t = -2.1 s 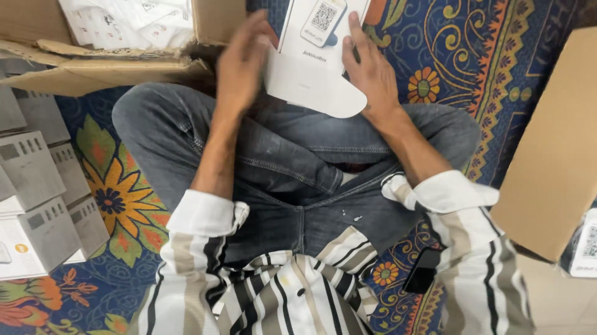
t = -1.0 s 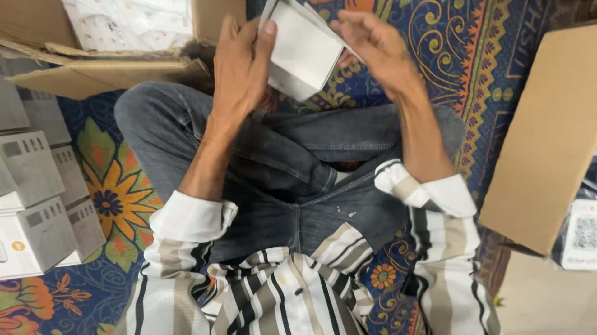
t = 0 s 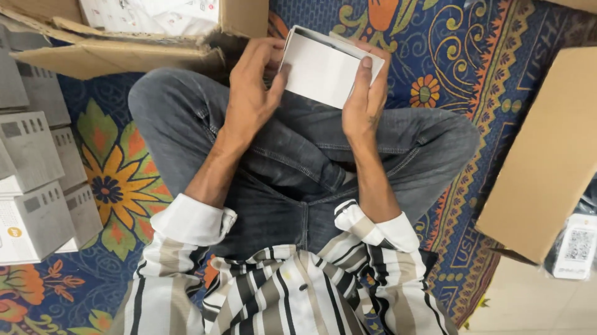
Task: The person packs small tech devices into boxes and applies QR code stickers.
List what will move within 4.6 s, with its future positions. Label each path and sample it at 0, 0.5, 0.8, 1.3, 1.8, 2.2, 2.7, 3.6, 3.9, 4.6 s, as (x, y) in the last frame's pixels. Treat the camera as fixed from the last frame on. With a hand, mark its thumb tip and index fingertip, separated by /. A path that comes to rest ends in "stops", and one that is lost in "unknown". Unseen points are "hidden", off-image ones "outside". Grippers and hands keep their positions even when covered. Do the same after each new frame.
white product box: (328, 70) (333, 54) (337, 52) (335, 57) (330, 64) (331, 62) (333, 64) (330, 73) stops
left hand: (286, 69)/(283, 48) (306, 41)/(304, 2) (315, 15)/(301, 13) (307, 25)/(296, 10) (290, 59)/(292, 20) (290, 58)/(293, 19) (289, 75)/(293, 25) (291, 71)/(290, 40) (288, 76)/(286, 44) (319, 57)/(313, 30)
right hand: (371, 62)/(363, 48) (376, 45)/(374, 30) (367, 34)/(380, 19) (357, 45)/(380, 24) (378, 88)/(383, 55) (372, 88)/(378, 59) (371, 86)/(379, 52) (371, 91)/(379, 57) (365, 94)/(371, 60) (322, 115)/(342, 50)

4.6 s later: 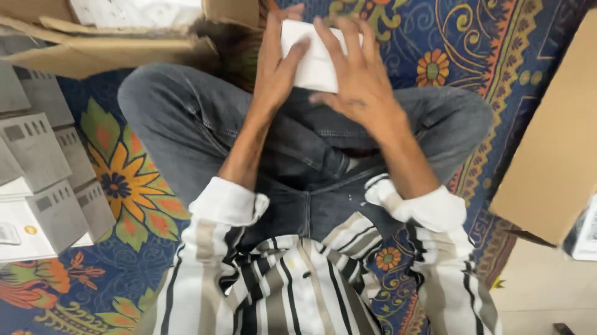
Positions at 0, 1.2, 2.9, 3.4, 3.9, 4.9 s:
white product box: (315, 56) outside hidden hidden hidden hidden
left hand: (303, 41)/(295, 11) outside outside (29, 33)/outside outside outside
right hand: (311, 103)/(324, 32) outside outside (99, 131)/(47, 86) outside outside

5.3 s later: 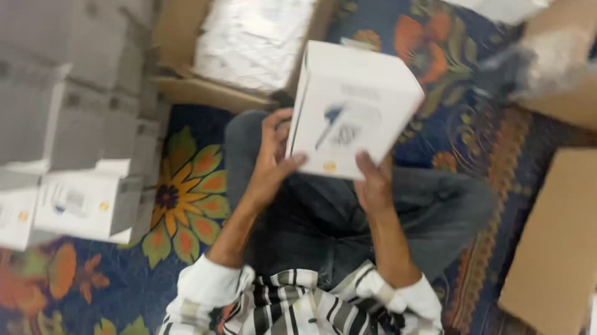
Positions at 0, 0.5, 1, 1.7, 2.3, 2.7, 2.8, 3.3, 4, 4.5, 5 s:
white product box: (350, 110) (373, 119) (388, 133) (369, 140) (379, 123) (377, 129) (378, 131) (376, 147) (378, 124) stops
dark QR device in plastic bag: (513, 71) (513, 71) (513, 71) (513, 71) (513, 71) (513, 71) (513, 71) (513, 71) (513, 71) (513, 71) (470, 103)
left hand: (297, 156)/(286, 116) (340, 118)/(336, 112) (354, 140)/(356, 143) (346, 116)/(343, 117) (400, 128)/(407, 91) (397, 138)/(405, 100) (400, 136)/(406, 100) (381, 120)/(397, 110) (362, 88)/(359, 78) (368, 109)/(362, 73) (366, 87)/(359, 67)
right hand: (354, 161)/(368, 128) (378, 140)/(376, 146) (395, 140)/(402, 138) (401, 148)/(399, 161) (377, 147)/(366, 146) (375, 149)/(356, 153) (379, 153)/(357, 154) (387, 175)/(387, 166) (376, 135)/(377, 112) (385, 120)/(394, 97) unknown

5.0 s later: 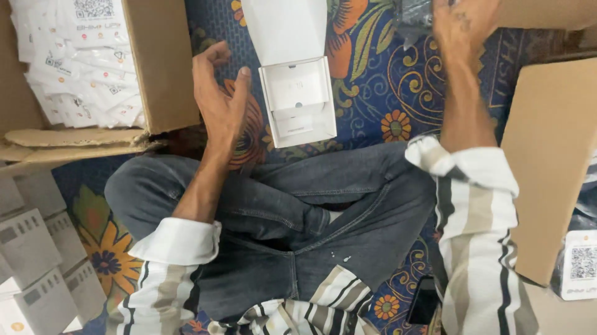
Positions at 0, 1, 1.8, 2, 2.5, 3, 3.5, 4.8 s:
dark QR device in plastic bag: (392, 81) (317, 164) (313, 174) (312, 176) (313, 181) (315, 180) (311, 182) (522, 71)
left hand: (250, 77)/(229, 52) (279, 205)/(288, 184) (294, 213)/(286, 194) (288, 206)/(280, 190) (279, 206)/(277, 193) (283, 208)/(280, 189) (290, 207)/(278, 188) (289, 195)/(280, 169)

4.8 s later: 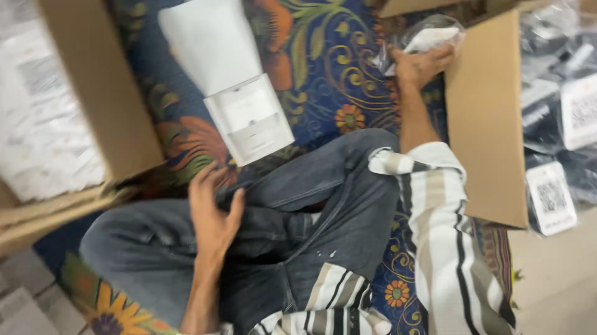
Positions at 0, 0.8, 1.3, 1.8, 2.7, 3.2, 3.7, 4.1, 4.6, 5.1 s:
dark QR device in plastic bag: (424, 42) (400, 54) stops
dark QR device in plastic bag: hidden hidden (357, 187) (249, 216) (247, 197) (247, 198) (224, 121) (230, 122) (215, 118) (210, 123)
left hand: (243, 191)/(227, 169) (254, 189)/(242, 169) (291, 201)/(277, 160) (233, 208)/(220, 193) (223, 192)/(219, 188) (217, 192)/(218, 193) (197, 124)/(184, 123) (214, 141)/(185, 117) (158, 162)/(140, 143) (24, 107)/outside

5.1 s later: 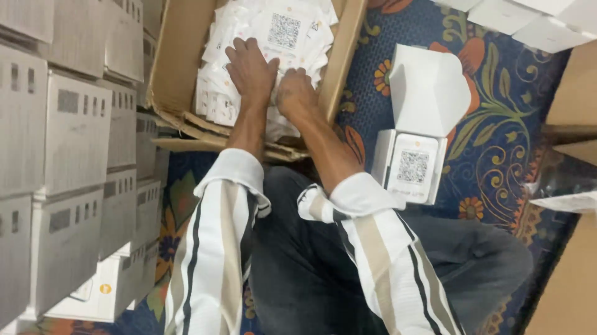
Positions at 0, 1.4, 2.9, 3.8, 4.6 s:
white product box: (412, 163) (412, 163) (415, 168) (437, 182) (418, 192)
QR code sticker packet: (283, 33) (255, 66) (418, 186) hidden hidden
left hand: (273, 63)/(255, 45) (241, 74)/(229, 62) (426, 126)/(412, 99) (405, 185)/(410, 156) (403, 224)/(417, 174)
right hand: (280, 89)/(286, 71) (358, 181)/(363, 163) (498, 135)/(483, 112) (455, 213)/(498, 177) (445, 238)/(463, 197)

